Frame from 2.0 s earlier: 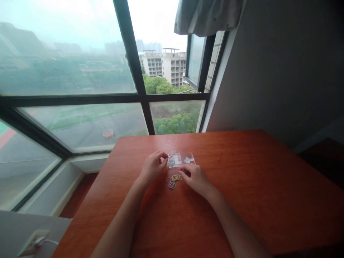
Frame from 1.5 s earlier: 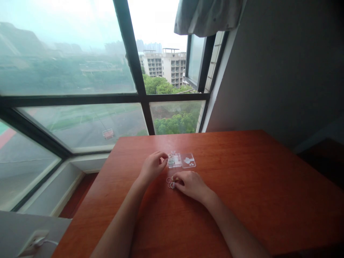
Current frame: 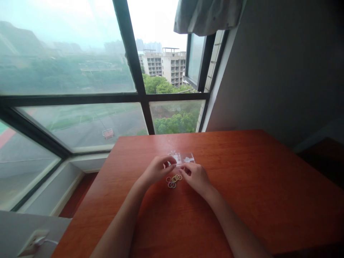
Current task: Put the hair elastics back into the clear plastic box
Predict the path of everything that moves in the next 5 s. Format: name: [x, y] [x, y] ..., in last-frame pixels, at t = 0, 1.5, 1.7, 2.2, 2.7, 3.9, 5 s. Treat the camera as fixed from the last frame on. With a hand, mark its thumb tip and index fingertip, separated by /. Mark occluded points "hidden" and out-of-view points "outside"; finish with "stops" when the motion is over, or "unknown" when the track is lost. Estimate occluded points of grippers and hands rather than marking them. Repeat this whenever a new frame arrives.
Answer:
pale lavender hair elastic: [173, 185] [173, 185] [173, 184] [175, 175] [179, 167] hidden hidden
pale blue hair elastic: hidden hidden hidden [173, 185] [173, 185] [174, 186] [177, 167]
left hand: [175, 166]/[176, 166] [168, 158]/[169, 159] [167, 158]/[168, 159] [171, 160]/[172, 160] [175, 166]/[178, 167] [168, 160]/[170, 160] [173, 167]/[175, 169]
right hand: [180, 170]/[180, 171] [175, 183]/[173, 182] [175, 184]/[172, 183] [177, 175]/[176, 176] [182, 169]/[181, 167] [176, 186]/[175, 184] [180, 171]/[178, 168]

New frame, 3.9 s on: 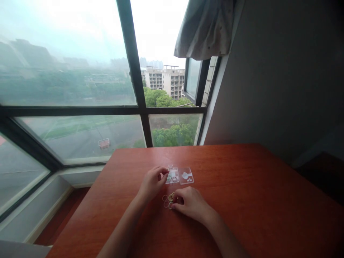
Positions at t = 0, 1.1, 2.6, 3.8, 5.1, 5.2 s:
pale blue hair elastic: [171, 206] [175, 184] hidden hidden hidden hidden
pink hair elastic: [166, 204] [166, 204] [166, 204] [177, 181] hidden hidden
left hand: [166, 175]/[168, 176] [171, 184]/[173, 186] [163, 176]/[165, 176] [169, 176]/[170, 177] [162, 173]/[163, 174] [162, 174]/[164, 175]
right hand: [174, 206]/[173, 204] [178, 188]/[176, 185] [169, 206]/[169, 204] [180, 183]/[179, 183] [168, 199]/[168, 202] [169, 195]/[169, 197]

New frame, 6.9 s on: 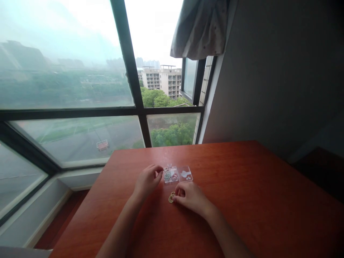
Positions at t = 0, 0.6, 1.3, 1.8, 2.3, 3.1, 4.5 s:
yellow hair elastic: [171, 199] [174, 206] [177, 205] [179, 182] hidden hidden hidden
left hand: [162, 173]/[163, 173] [162, 173]/[164, 174] [162, 174]/[164, 174] [176, 183]/[178, 185] [170, 170]/[170, 171] [168, 169]/[169, 169] [164, 175]/[168, 174]
right hand: [174, 198]/[177, 197] [176, 199]/[173, 197] [178, 206]/[174, 205] [179, 182]/[181, 185] [180, 184]/[179, 185] [179, 187]/[178, 188] [181, 195]/[182, 195]

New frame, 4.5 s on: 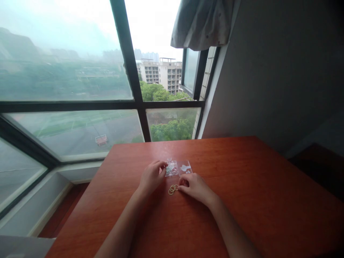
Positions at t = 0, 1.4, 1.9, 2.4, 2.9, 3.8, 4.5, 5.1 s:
yellow hair elastic: [176, 187] [174, 186] [175, 184] [177, 174] hidden hidden hidden hidden
yellow hair elastic: [171, 191] [171, 191] [171, 191] [171, 191] [171, 191] [171, 191] [173, 194] [175, 181]
left hand: [164, 169]/[168, 168] [165, 170]/[168, 169] [165, 170]/[168, 170] [174, 174]/[176, 175] [168, 165]/[169, 166] [163, 166]/[165, 165] [163, 166]/[166, 165] [165, 167]/[167, 166]
right hand: [181, 188]/[181, 188] [174, 187]/[177, 187] [177, 189]/[175, 187] [179, 175]/[179, 177] [180, 177]/[179, 177] [173, 192]/[177, 193] [173, 195]/[173, 191] [175, 184]/[175, 186]

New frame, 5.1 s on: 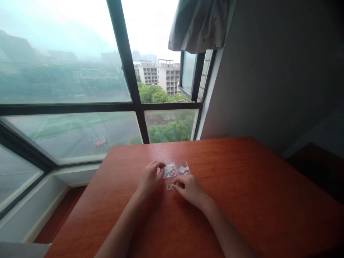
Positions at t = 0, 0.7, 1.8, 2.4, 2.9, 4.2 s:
yellow hair elastic: [173, 183] [176, 176] hidden hidden hidden hidden
left hand: [163, 168]/[166, 168] [173, 177]/[175, 178] [166, 166]/[167, 165] [163, 168]/[166, 167] [165, 169]/[167, 168] [165, 170]/[168, 169]
right hand: [174, 186]/[173, 187] [177, 177]/[177, 178] [179, 181]/[179, 183] [176, 187]/[178, 187] [176, 187]/[179, 187] [177, 187]/[182, 187]

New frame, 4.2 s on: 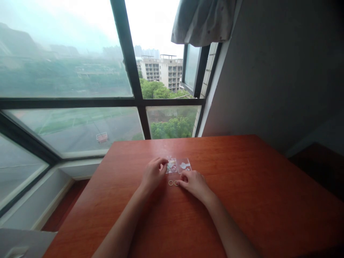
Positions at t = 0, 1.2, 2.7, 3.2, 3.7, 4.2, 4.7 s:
yellow hair elastic: [177, 182] [179, 170] hidden hidden hidden hidden hidden
yellow hair elastic: [171, 183] [171, 183] [174, 184] [175, 178] [177, 171] [173, 167] hidden
left hand: [166, 165]/[169, 164] [176, 174]/[176, 175] [161, 162]/[163, 161] [164, 164]/[166, 163] [175, 172]/[176, 173] [169, 160]/[170, 160] [167, 161]/[169, 159]
right hand: [178, 182]/[182, 183] [181, 171]/[181, 171] [175, 183]/[178, 180] [176, 179]/[176, 181] [179, 171]/[179, 174] [177, 175]/[174, 171] [178, 173]/[176, 172]

